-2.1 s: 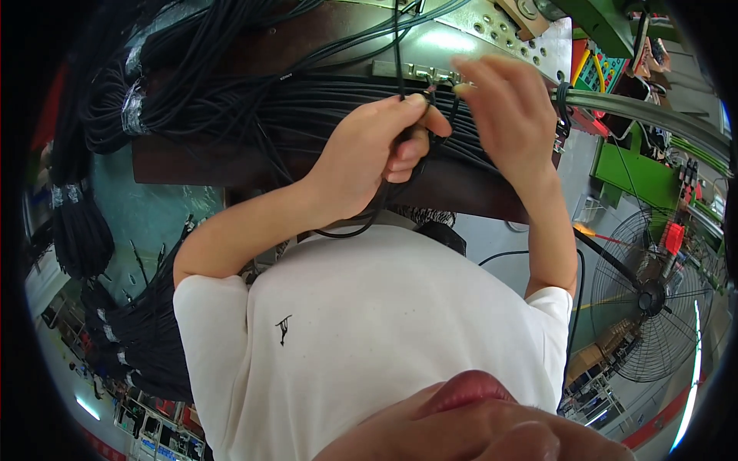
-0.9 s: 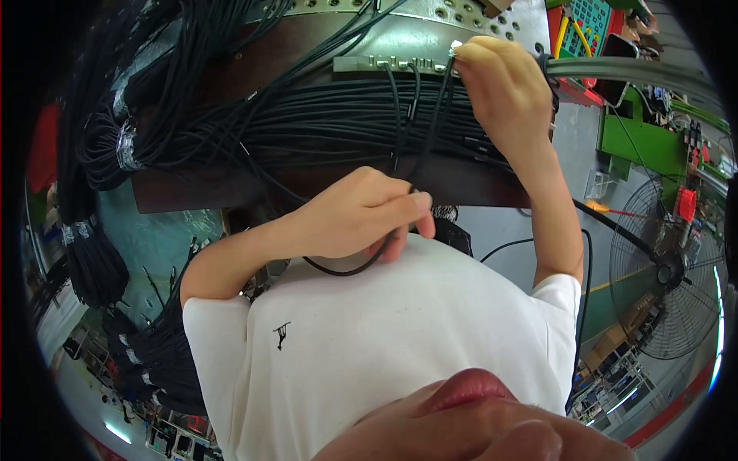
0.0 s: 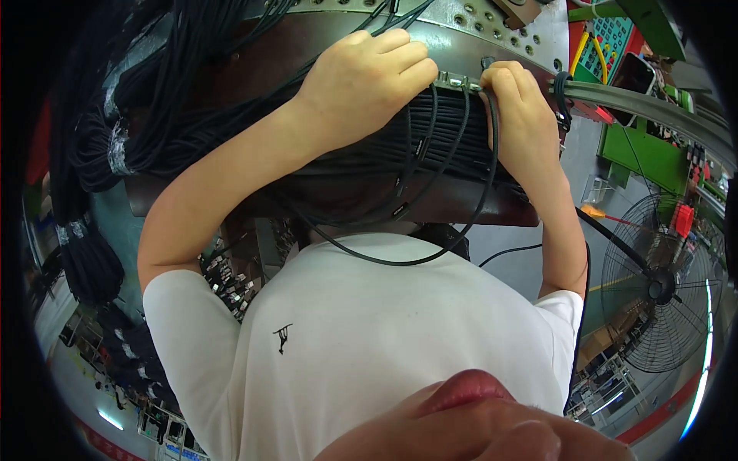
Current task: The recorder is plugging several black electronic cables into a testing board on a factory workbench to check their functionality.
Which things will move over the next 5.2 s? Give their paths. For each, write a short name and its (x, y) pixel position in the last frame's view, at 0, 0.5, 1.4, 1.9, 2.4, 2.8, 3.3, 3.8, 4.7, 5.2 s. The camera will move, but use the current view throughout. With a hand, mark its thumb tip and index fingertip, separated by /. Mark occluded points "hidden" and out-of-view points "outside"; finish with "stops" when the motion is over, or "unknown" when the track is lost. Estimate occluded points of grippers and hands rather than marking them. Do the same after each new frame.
slotted metal fixture bar: (447, 81) (427, 80) (427, 80) (413, 81) hidden hidden hidden hidden hidden hidden
bunch of four black cables: (444, 156) (434, 153) (434, 153) (422, 162) (396, 38) (397, 44) (406, 54) (406, 55) (406, 57) (405, 47)
bunch of four black cables: (390, 16) (390, 16) (240, 29) hidden hidden hidden hidden hidden hidden hidden
left hand: (410, 81)/(418, 74) outside (221, 20)/(200, 74) (317, 80)/(331, 106) outside outside outside outside outside (283, 234)/(283, 221)
right hand: (484, 99)/(484, 81) (506, 59)/(486, 40) (500, 8)/outside (433, 92)/(432, 73) outside outside outside outside outside (538, 208)/(562, 197)

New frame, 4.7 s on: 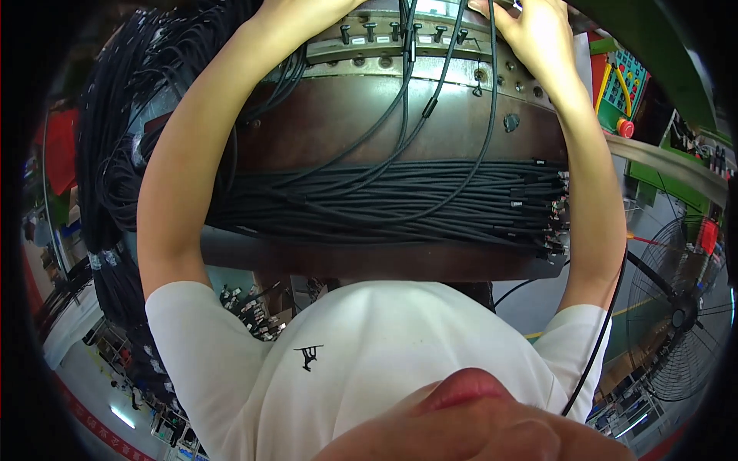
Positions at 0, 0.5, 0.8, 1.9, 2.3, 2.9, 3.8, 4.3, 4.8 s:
left hand: outside (314, 280)/(313, 266) (303, 240)/(296, 217) (323, 230)/(312, 215) (336, 257)/(327, 245) (322, 309)/(319, 301) (311, 344)/(320, 340) (297, 317)/(298, 316) (281, 283)/(279, 281)
right hand: outside (561, 247)/(584, 235) (510, 248)/(514, 238) (598, 382)/(628, 338) outside (445, 284)/(446, 265) (426, 292)/(424, 279) (427, 291)/(423, 278) (461, 296)/(459, 293)

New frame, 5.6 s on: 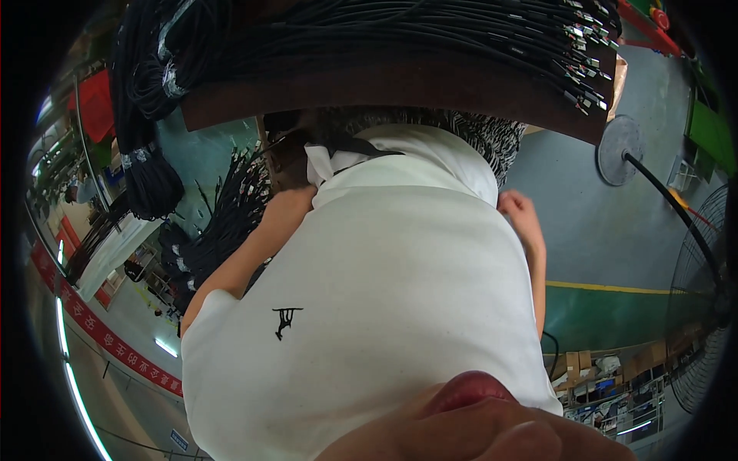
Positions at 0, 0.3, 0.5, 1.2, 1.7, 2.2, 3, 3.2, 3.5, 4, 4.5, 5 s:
large tied bundle of black cables: (381, 25) (381, 25) (381, 25) (381, 25) (381, 25) (381, 25) (381, 25) (381, 25) (381, 25) (374, 22) (357, 7) (347, 5)
left hand: (305, 207)/(305, 200) (308, 225)/(307, 221) (309, 233)/(307, 229) (298, 252)/(294, 250) (296, 246)/(295, 241) (364, 165)/(357, 160) outside outside outside (301, 78)/(281, 9) (308, 41)/outside (316, 43)/(305, 1)
right hand: (503, 195)/(498, 204) (450, 150)/(449, 152) (491, 179)/(492, 179) (479, 225)/(478, 219) (503, 217)/(503, 213) (558, 210)/(556, 207) outside outside outside (626, 46)/(643, 28) (595, 8)/outside (517, 31)/outside

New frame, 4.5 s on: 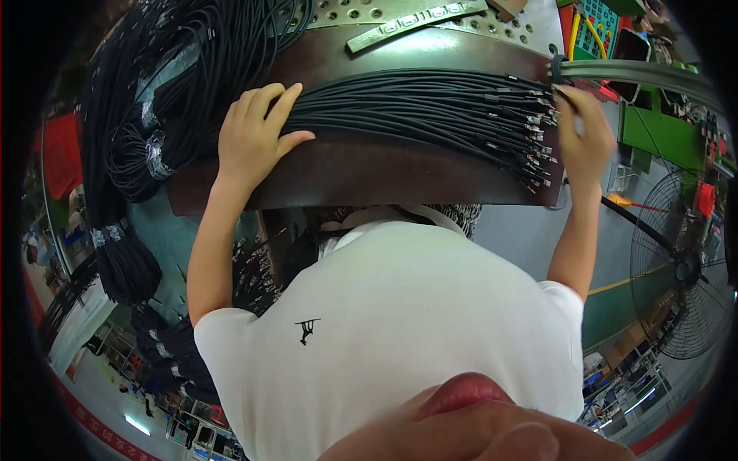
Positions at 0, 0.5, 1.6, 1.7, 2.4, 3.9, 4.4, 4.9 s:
slotted metal fixture bar: (417, 23) (417, 23) (407, 29) (408, 32) (423, 50) (423, 50) (423, 50) (410, 66)
bunch of four black cables: hidden hidden (306, 120) (319, 119) (485, 117) (398, 106) (399, 114) (395, 115)
large tied bundle of black cables: (363, 104) (365, 106) (380, 115) stops
left hand: (308, 132)/(297, 85) (322, 138)/(311, 91) (284, 119)/(278, 105) (309, 122)/(303, 105) (481, 152)/(467, 126) (395, 102)/(417, 120) (389, 112)/(411, 133) (375, 107)/(400, 135)
right hand: (560, 97)/(561, 87) (493, 122)/(507, 65) (436, 29)/(436, 10) (439, 31)/(438, 12) (550, 134)/(561, 96) (443, 66)/(443, 48) (430, 71)/(421, 58) (412, 72)/(412, 65)

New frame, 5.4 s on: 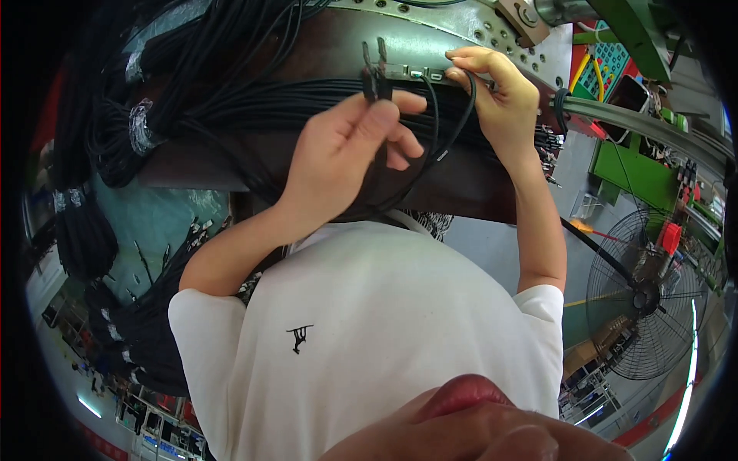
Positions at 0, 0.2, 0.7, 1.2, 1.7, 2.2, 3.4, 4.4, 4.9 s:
bunch of four black cables: (409, 133) (410, 129) (423, 123) (438, 129) (441, 138) (442, 133) (449, 144) (449, 144) (409, 35)
left hand: (397, 104)/(424, 117) (393, 94)/(424, 119) (436, 105)/(452, 145) (448, 149)/(454, 169) (415, 69)/(454, 85) (437, 83)/(462, 111) outside unknown
right hand: (447, 73)/(452, 65) (441, 80)/(442, 72) (451, 80)/(450, 63) (487, 87)/(497, 82) (469, 87)/(471, 83) (479, 89)/(482, 73) outside (464, 50)/(476, 25) outside

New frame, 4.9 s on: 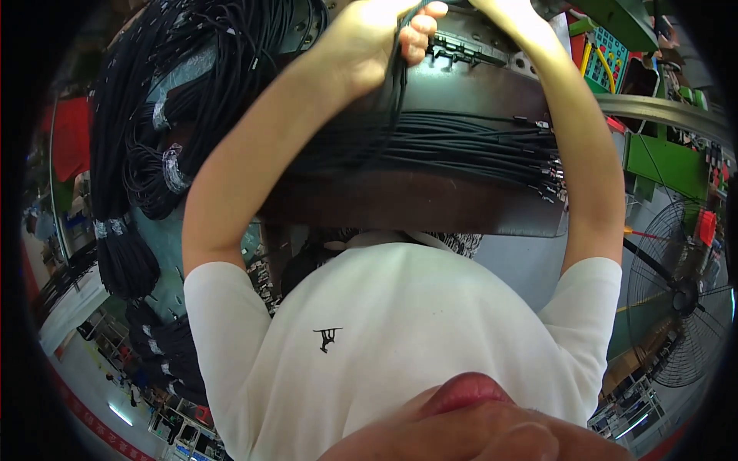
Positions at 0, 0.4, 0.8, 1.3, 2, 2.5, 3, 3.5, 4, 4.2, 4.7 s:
slotted metal fixture bar: (457, 44) (457, 44) (457, 44) (457, 44) (457, 44) (457, 44) (457, 44) (457, 44) (456, 44) (426, 42) (440, 65)
bunch of four black cables: (400, 63) (395, 50) (409, 53) (419, 48) (397, 56) stops
large tied bundle of black cables: (386, 141) (386, 141) (386, 141) (386, 141) (386, 141) (386, 141) (386, 141) (373, 138) (381, 131) (372, 134) (381, 130)
black branched plastic runner: (452, 56) (452, 56) (452, 56) (452, 56) (452, 56) (452, 56) (452, 56) (523, 96) hidden hidden hidden
left hand: outside/(439, 5) outside outside outside (316, 237)/(317, 224) (301, 212)/(301, 202) (326, 225)/(324, 209) (366, 181)/(346, 102) (279, 127)/(280, 112) (299, 139)/(295, 124) (548, 202)/(539, 213)
right hand: outside outside outside outside (563, 214)/(573, 201) (511, 219)/(513, 214) (496, 238)/(499, 230) (557, 118)/(562, 105) (465, 67)/(477, 38) (459, 55)/(458, 37) (474, 75)/(466, 65)

